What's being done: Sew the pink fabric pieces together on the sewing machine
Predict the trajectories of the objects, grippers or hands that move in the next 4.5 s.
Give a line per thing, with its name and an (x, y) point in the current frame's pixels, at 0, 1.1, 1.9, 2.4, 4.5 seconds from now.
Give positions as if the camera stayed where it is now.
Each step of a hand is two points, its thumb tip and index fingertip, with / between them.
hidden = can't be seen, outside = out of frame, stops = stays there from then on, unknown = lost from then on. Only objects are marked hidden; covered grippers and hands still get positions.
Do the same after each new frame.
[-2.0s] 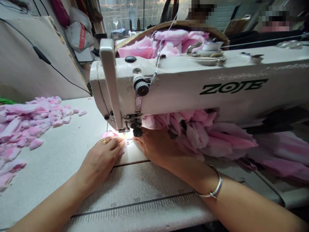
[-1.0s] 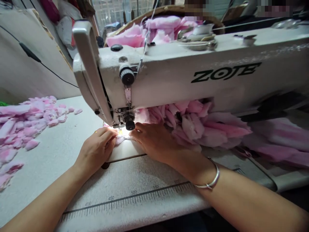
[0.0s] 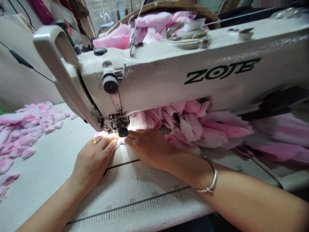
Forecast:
left hand: (114, 148)/(118, 141) (115, 151)/(120, 144) (112, 142)/(114, 142) (113, 141)/(109, 140) (113, 147)/(121, 143)
right hand: (135, 142)/(131, 145) (130, 136)/(134, 141) (132, 141)/(130, 143) (132, 138)/(127, 139) (135, 136)/(133, 139)

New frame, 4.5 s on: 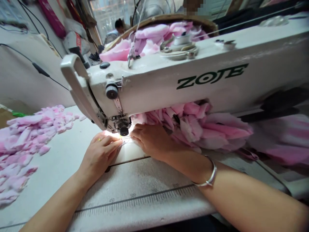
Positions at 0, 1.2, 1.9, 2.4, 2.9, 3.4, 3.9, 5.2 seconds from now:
pink fabric flower piece: (112, 135) (110, 134) (113, 137) (114, 140) (108, 146) (112, 140) (109, 142) (109, 141)
left hand: (117, 146)/(124, 143) (116, 144)/(124, 142) (112, 140)/(116, 138) (116, 141)/(114, 143) (110, 140)/(110, 145) (115, 139)/(117, 142) (115, 141)/(115, 142) (115, 144)/(115, 145)

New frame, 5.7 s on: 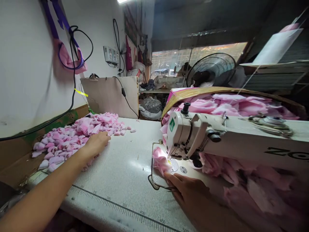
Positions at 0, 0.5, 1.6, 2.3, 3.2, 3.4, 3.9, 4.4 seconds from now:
small pink fabric petal: hidden (137, 158) (168, 176) (168, 179) (168, 173) (165, 170) stops
thin metal tweezers: hidden (173, 185) (178, 183) (176, 197) (176, 174) (176, 175) (180, 177) (176, 178)
left hand: (110, 140)/(110, 141) (140, 157)/(135, 158) (172, 175)/(171, 174) (170, 176)/(167, 174) (168, 173)/(167, 165) (166, 167)/(163, 162) (165, 168)/(163, 162) (164, 169)/(163, 164)

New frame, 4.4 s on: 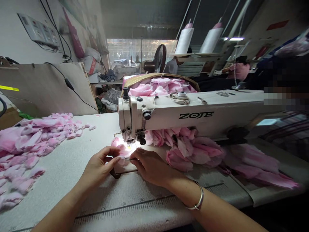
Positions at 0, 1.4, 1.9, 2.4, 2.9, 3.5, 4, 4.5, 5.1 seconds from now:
pink fabric flower piece: (119, 144) (128, 149) (129, 149) (128, 147) (129, 147) (126, 146) (126, 146) (127, 149) (129, 147)
small pink fabric petal: (124, 155) (128, 155) (129, 155) (130, 153) hidden hidden hidden (128, 154) hidden
thin metal tweezers: (132, 159) (137, 155) (135, 153) hidden hidden hidden hidden (138, 153) (137, 153)
left hand: (120, 156)/(120, 151) (122, 150)/(125, 151) (128, 152)/(128, 153) (129, 156)/(134, 152) (126, 156)/(134, 151) (125, 155)/(133, 152) (125, 154)/(133, 151) (124, 152)/(127, 152) (127, 154)/(131, 152)
right hand: (134, 160)/(131, 161) (141, 159)/(140, 162) (139, 156)/(139, 159) (139, 156)/(138, 159) (142, 156)/(142, 158) (140, 156)/(141, 158) (139, 153)/(142, 156) (143, 154)/(145, 157) (141, 154)/(144, 157)

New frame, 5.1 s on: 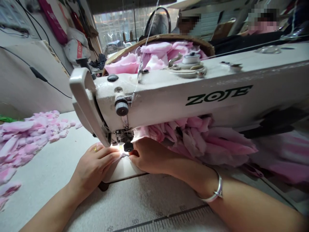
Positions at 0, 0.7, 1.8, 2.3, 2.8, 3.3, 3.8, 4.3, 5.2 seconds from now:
left hand: (115, 158)/(121, 154) (116, 163)/(123, 156) (115, 152)/(114, 154) (116, 158)/(122, 156) (117, 156)/(118, 156) (117, 155)/(120, 156) (115, 156)/(118, 155) (112, 156)/(114, 154) (115, 158)/(119, 157)
right hand: (134, 156)/(137, 160) (133, 154)/(138, 159) (134, 153)/(130, 156) (133, 160)/(132, 163) (135, 153)/(134, 159) (129, 159)/(131, 163) (134, 154)/(133, 160) (128, 157)/(129, 159) (129, 161)/(131, 164)

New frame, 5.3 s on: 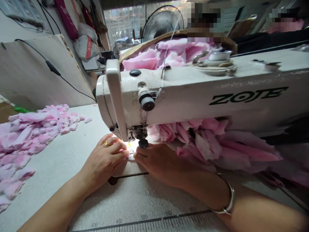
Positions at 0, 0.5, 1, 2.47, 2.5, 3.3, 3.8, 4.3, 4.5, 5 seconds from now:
pink fabric flower piece: (124, 146) (125, 144) (127, 147) (119, 141) (119, 141) (120, 145) (125, 146) stops
thin metal tweezers: (141, 154) (143, 152) (140, 152) (136, 146) (136, 147) hidden hidden (139, 150) stops
left hand: (126, 155)/(130, 154) (127, 156)/(130, 155) (126, 153)/(128, 152) (126, 158)/(131, 154) (126, 157)/(131, 154) (110, 147)/(114, 146) (121, 163)/(130, 163) (120, 155)/(126, 151) (120, 154)/(129, 151) (125, 158)/(133, 151)
right hand: (139, 159)/(140, 162) (142, 155)/(142, 159) (143, 156)/(142, 159) (151, 146)/(146, 151) (151, 145)/(145, 151) (151, 149)/(149, 152) (139, 150)/(139, 152) (152, 148)/(150, 151) (146, 150)/(142, 152) (146, 147)/(146, 150)

